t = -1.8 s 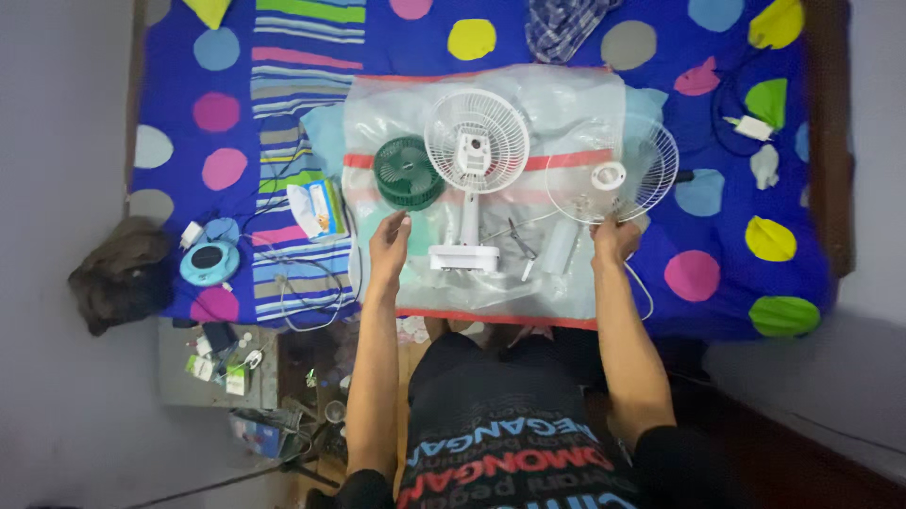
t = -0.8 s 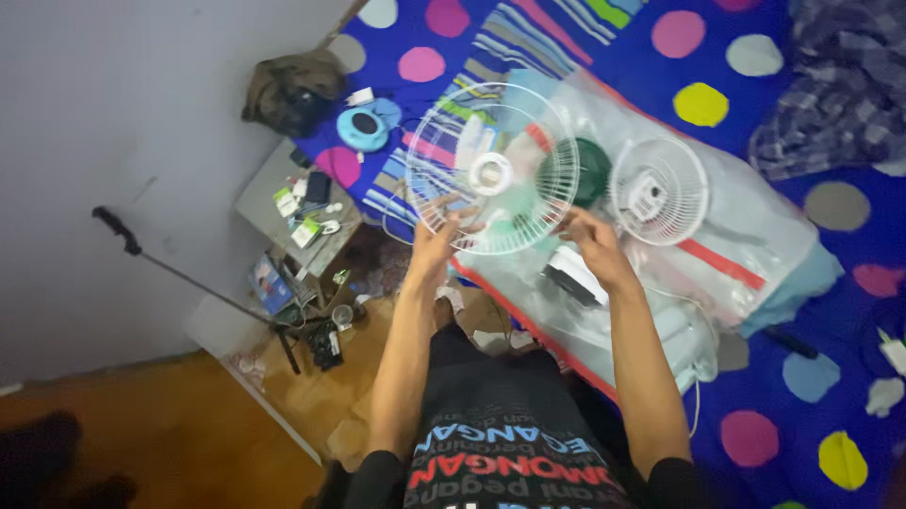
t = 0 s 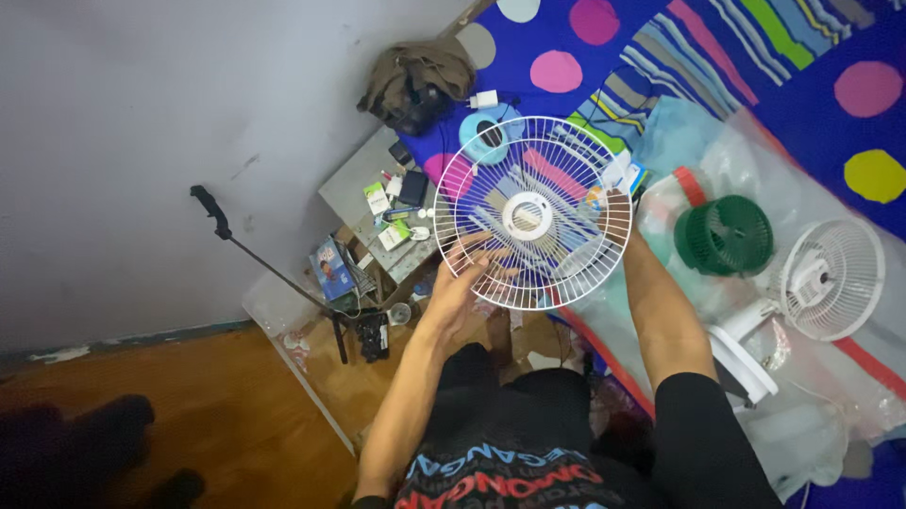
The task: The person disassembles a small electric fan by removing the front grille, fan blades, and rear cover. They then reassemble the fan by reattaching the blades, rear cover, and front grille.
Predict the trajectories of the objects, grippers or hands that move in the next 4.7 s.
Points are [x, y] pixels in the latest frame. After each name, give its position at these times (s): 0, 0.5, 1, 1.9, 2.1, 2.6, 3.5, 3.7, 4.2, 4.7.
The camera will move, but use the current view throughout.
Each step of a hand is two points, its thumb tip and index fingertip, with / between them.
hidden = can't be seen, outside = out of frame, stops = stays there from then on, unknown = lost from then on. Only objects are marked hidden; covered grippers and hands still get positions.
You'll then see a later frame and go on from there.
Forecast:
white wire front fan grille: [531, 213] [530, 225] [569, 301] [583, 337] [552, 332] [529, 319] [524, 313] [525, 313] [500, 296] [334, 304]
white tissue: [617, 171] [665, 177] [563, 256] [607, 307] [543, 289] [496, 309] [490, 313] [492, 313] [486, 313] [385, 253]
left hand: [486, 261]/[489, 234] [478, 258]/[480, 237] [500, 282]/[512, 285] [533, 314]/[529, 324] [514, 308]/[510, 308] [493, 289]/[490, 296] [489, 282]/[483, 303] [489, 282]/[484, 303] [455, 278]/[461, 304] [298, 345]/[330, 334]
right hand: [592, 193]/[597, 187] [680, 179]/[682, 181] [537, 291]/[537, 285] [580, 325]/[616, 311] [540, 324]/[552, 299] [500, 347]/[501, 323] [496, 356]/[495, 336] [498, 355]/[497, 335] [491, 344]/[487, 327] [367, 290]/[367, 270]

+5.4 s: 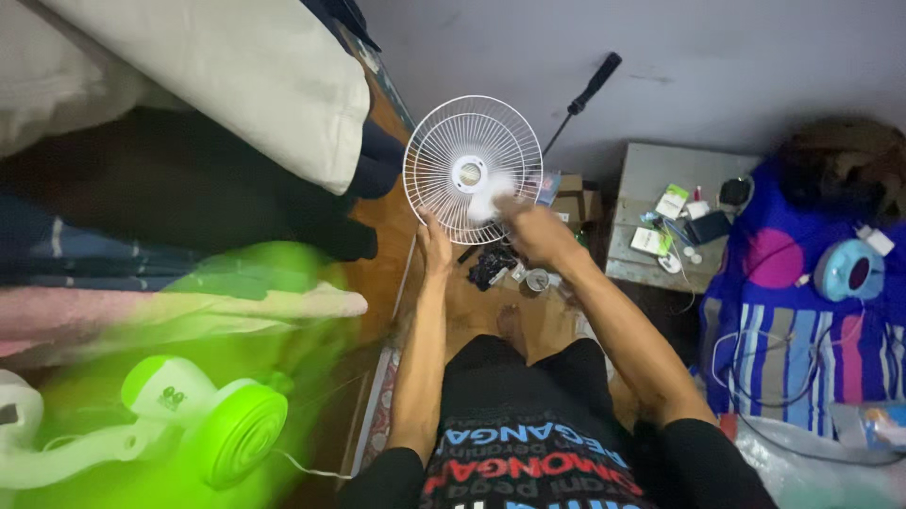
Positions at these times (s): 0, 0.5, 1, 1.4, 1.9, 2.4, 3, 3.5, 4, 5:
white wire front fan grille: [473, 170] [472, 163] [470, 146] [488, 154] [468, 158] [474, 157] [519, 172] [496, 171] [516, 173] [541, 157]
white tissue: [491, 198] [496, 184] [448, 186] [458, 162] [556, 135] [492, 196] [512, 138] [574, 170] [562, 156] [523, 123]
left hand: [422, 213]/[444, 212] [423, 197]/[440, 195] [426, 196]/[432, 184] [445, 196]/[443, 191] [419, 202]/[427, 194] [429, 194]/[430, 186] [462, 195]/[453, 185] [457, 200]/[448, 193] [501, 159]/[517, 158] [482, 174]/[504, 156]
right hand: [510, 226]/[493, 213] [515, 207]/[504, 184] [485, 215]/[450, 198] [478, 186]/[454, 162] [585, 140]/[581, 120] [538, 210]/[493, 194] [517, 186]/[492, 155] [593, 158]/[581, 151] [548, 208]/[553, 168] [523, 157]/[517, 129]

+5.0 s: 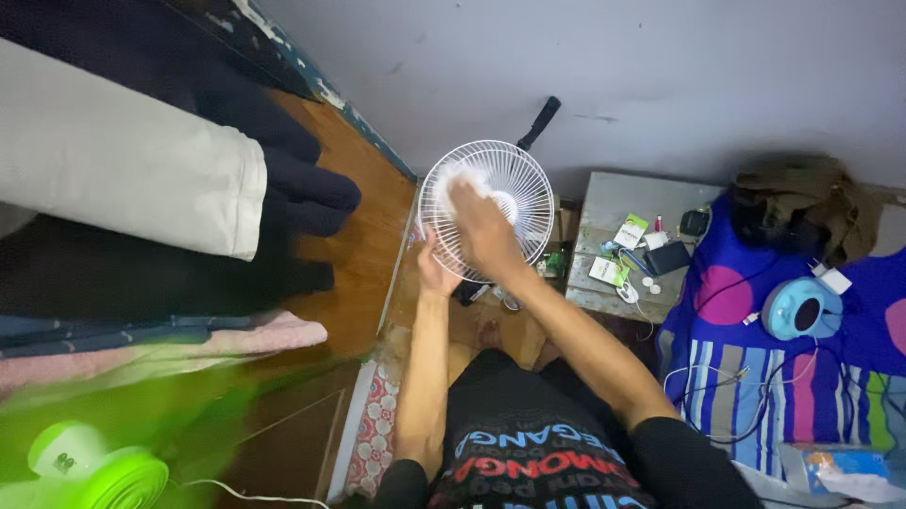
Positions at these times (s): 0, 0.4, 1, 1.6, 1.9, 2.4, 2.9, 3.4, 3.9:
white wire front fan grille: [487, 211] [474, 210] [485, 199] [547, 212] [577, 223] [745, 340] outside outside outside
white tissue: [462, 184] [536, 179] [533, 242] [595, 253] [642, 295] [727, 506] outside outside outside
left hand: [428, 229]/[452, 209] [417, 235]/[436, 213] [494, 261]/[514, 251] [489, 245]/[481, 221] [525, 258]/[527, 240] [695, 354]/[693, 330] outside outside outside
right hand: [462, 216]/[457, 189] [528, 208]/[528, 184] [556, 220]/[531, 216] [610, 239]/[596, 219] [696, 289]/[670, 284] outside outside outside outside

